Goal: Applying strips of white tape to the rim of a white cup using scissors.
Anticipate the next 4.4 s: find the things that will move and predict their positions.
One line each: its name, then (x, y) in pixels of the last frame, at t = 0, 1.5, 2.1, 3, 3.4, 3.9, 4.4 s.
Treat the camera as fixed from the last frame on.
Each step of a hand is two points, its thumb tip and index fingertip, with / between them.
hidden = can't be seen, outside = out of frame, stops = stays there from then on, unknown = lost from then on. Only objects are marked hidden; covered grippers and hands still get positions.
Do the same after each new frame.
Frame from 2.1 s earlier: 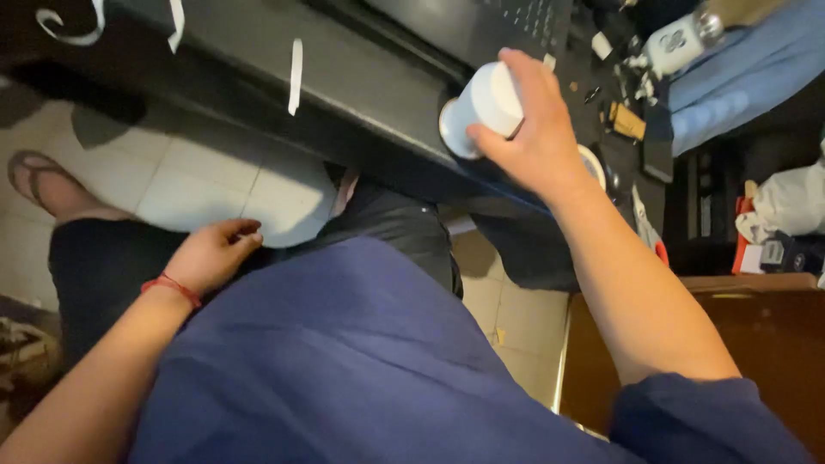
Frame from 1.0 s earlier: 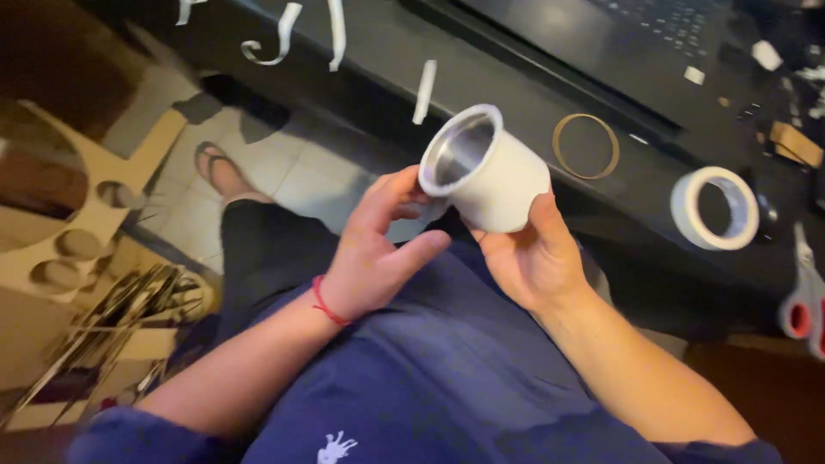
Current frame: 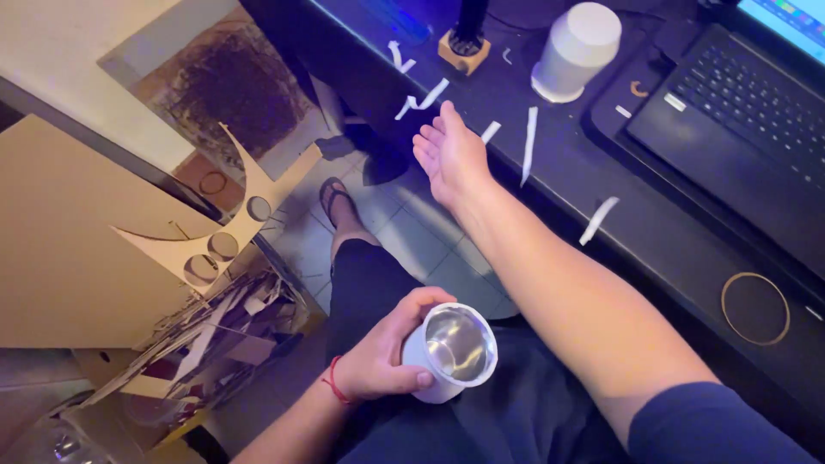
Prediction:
white cup with steel interior: (450, 352) (579, 400) (646, 450) outside outside outside outside
curled white tape strip: (427, 99) (733, 399) (809, 432) (807, 446) outside outside outside
left hand: (429, 380)/(453, 304) (595, 411)/(578, 328) outside/(646, 379) outside (667, 459)/(646, 459) outside/(632, 458) (692, 462)/outside
right hand: (449, 104)/(437, 123) (661, 423)/(699, 405) (709, 438)/(768, 435) outside/(778, 451) outside outside outside

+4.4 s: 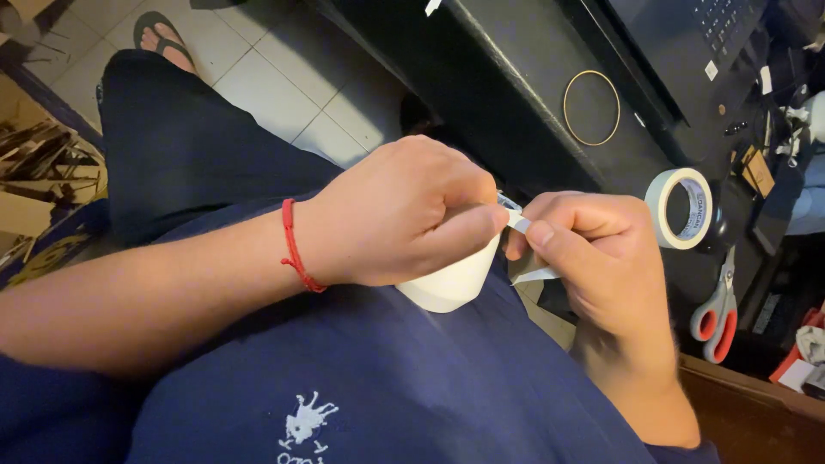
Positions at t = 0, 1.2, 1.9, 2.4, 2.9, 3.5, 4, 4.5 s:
white cup with steel interior: (452, 271) (451, 273) (454, 266) (448, 254) (444, 252) (436, 244) (436, 247) (431, 255)
curled white tape strip: (518, 223) (511, 217) (508, 224) (506, 226) (499, 224) (495, 218) (487, 218) (482, 225)
left hand: (495, 212)/(443, 233) (484, 224)/(428, 219) (495, 199)/(436, 218) (494, 199)/(429, 212) (487, 191)/(419, 199) (464, 176)/(426, 199) (465, 180)/(439, 213) (458, 182)/(424, 209)
right hand: (525, 225)/(530, 264) (533, 223)/(548, 266) (510, 226)/(518, 253) (520, 234)/(517, 256) (509, 232)/(505, 255) (523, 242)/(515, 268) (505, 234)/(494, 251) (511, 243)/(505, 274)

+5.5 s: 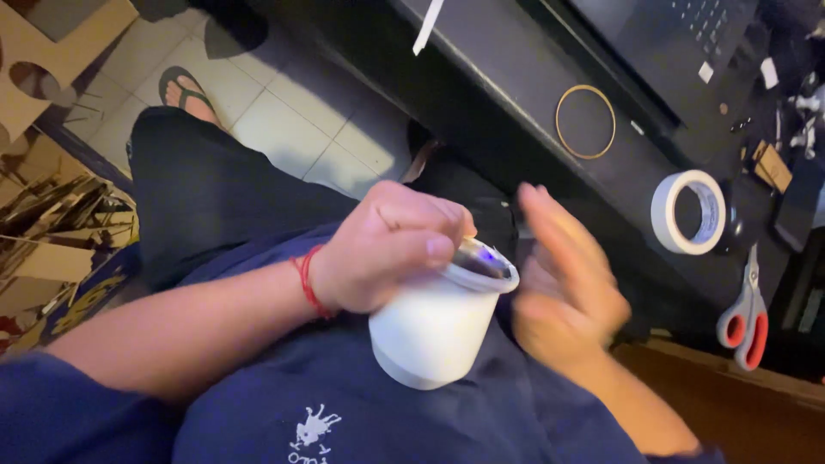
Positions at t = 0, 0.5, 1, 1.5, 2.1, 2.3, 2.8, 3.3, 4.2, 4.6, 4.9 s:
white cup with steel interior: (438, 317) (430, 355) (413, 320) (336, 263) (333, 207) (336, 214) (354, 225) (353, 200) (329, 203) (328, 194) (323, 190)
left hand: (456, 248)/(412, 267) (483, 308)/(493, 289) (416, 265)/(439, 278) (354, 224)/(351, 222) (280, 173)/(335, 190) (285, 201)/(334, 212) (297, 183)/(337, 211) (269, 137)/(302, 83) (344, 173)/(328, 175) (335, 160)/(331, 166) (312, 140)/(314, 160)
right hand: (528, 310)/(535, 218) (488, 312)/(452, 290) (467, 287)/(468, 294) (341, 212)/(397, 231) (354, 191)/(378, 210) (357, 192)/(380, 219) (440, 149)/(431, 75) (363, 215)/(388, 102) (361, 188)/(351, 180) (364, 179)/(352, 156) (462, 88)/(461, 58)

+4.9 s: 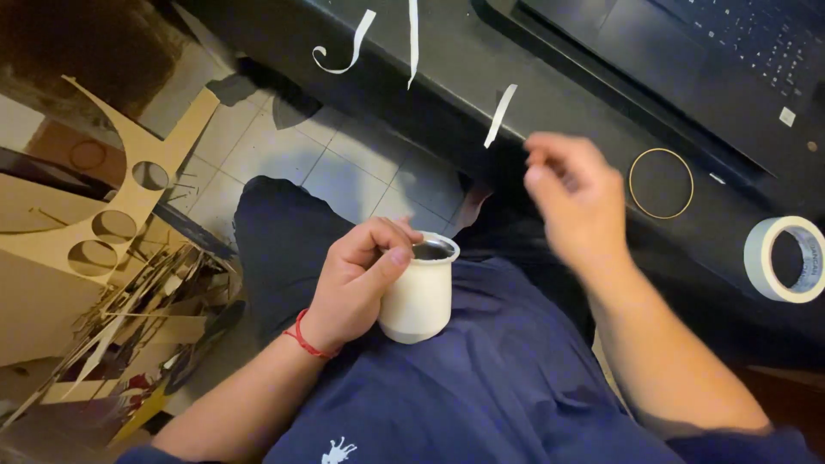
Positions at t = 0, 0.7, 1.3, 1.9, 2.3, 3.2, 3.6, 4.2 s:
white cup with steel interior: (418, 289) (425, 293) (434, 306) (430, 309) (432, 299) (432, 297) (428, 306) (431, 306)
short white tape strip: (500, 115) (511, 202) (455, 276) (454, 274) (457, 270) (448, 267) (432, 274) hidden
left hand: (406, 248)/(407, 262) (409, 263)/(421, 281) (433, 261)/(436, 280) (443, 263)/(423, 285) (435, 258)/(415, 280) (415, 249)/(408, 272) (413, 258)/(412, 274) (440, 268)/(449, 266)
right hand: (529, 172)/(525, 145) (516, 166)/(521, 179) (475, 275)/(448, 170) (473, 276)/(456, 165) (484, 271)/(485, 187) (471, 271)/(466, 232) (447, 277)/(447, 275) (461, 267)/(458, 284)

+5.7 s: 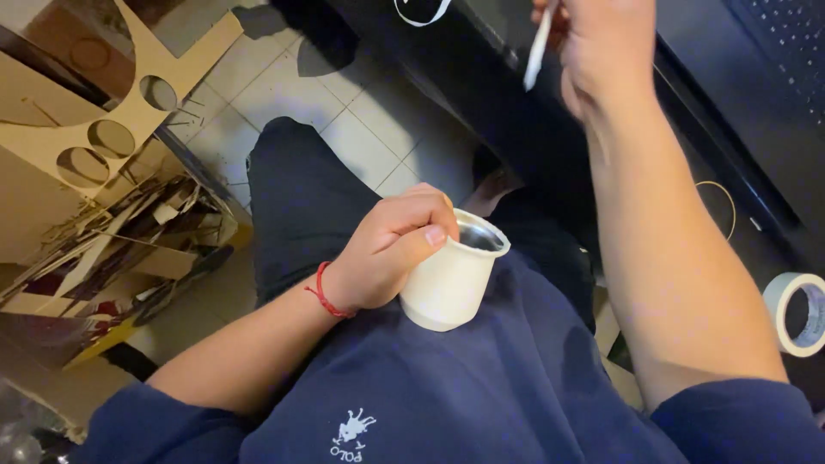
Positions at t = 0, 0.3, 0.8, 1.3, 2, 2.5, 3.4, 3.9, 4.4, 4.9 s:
white cup with steel interior: (451, 273) (453, 270) (483, 296) (480, 300) (483, 302) (479, 302) (479, 293) (487, 306) (486, 331) (487, 335)
long white tape strip: (539, 46) (606, 226) (534, 275) (535, 278) (537, 282) (530, 278) (526, 271) (527, 279) (522, 292) (531, 293)
left hand: (440, 230)/(445, 253) (452, 219)/(440, 245) (492, 250)/(486, 267) (496, 264)/(479, 268) (513, 254)/(470, 271) (517, 258)/(468, 270) (496, 243)/(457, 259) (493, 248)/(459, 262) (476, 253)/(464, 274) (475, 252)/(463, 278)
right hand: outside (584, 190)/(602, 110) (535, 272)/(557, 170) (538, 275)/(558, 173) (535, 278)/(565, 181) (526, 272)/(556, 176) (523, 274)/(551, 195) (536, 284)/(554, 209) (538, 306)/(520, 232) (530, 309)/(539, 297)

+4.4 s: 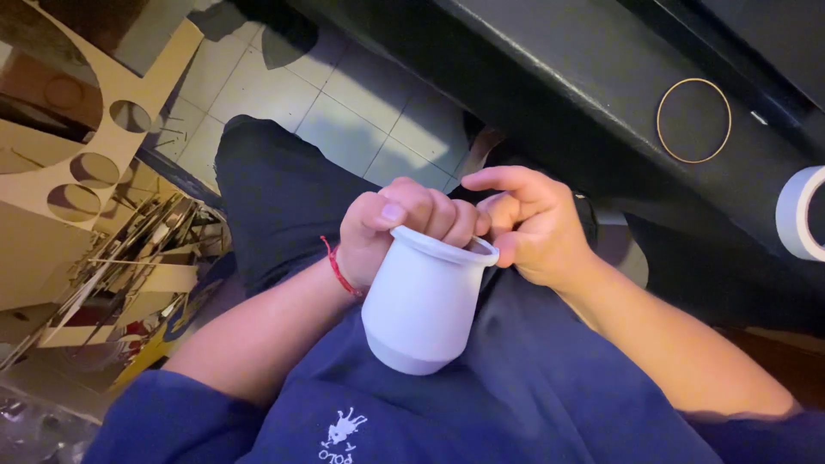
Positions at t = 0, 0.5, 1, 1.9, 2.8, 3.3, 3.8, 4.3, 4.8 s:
white cup with steel interior: (423, 300) (428, 304) (438, 314) (439, 356) (464, 375) (480, 299) (497, 200) (469, 214) (432, 276)
left hand: (392, 218)/(397, 243) (393, 218)/(398, 248) (423, 235)/(399, 258) (477, 283)/(462, 290) (473, 343)/(448, 324) (456, 262)/(450, 269) (445, 204)/(468, 143) (419, 216)/(413, 205) (383, 254)/(398, 232)
right hand: (494, 263)/(470, 187) (473, 268)/(484, 253) (486, 270)/(475, 254) (484, 294)/(483, 312) (471, 326)/(512, 318) (618, 276)/(590, 121) (536, 260)/(481, 173) (462, 281)/(488, 172) (453, 279)/(451, 170)

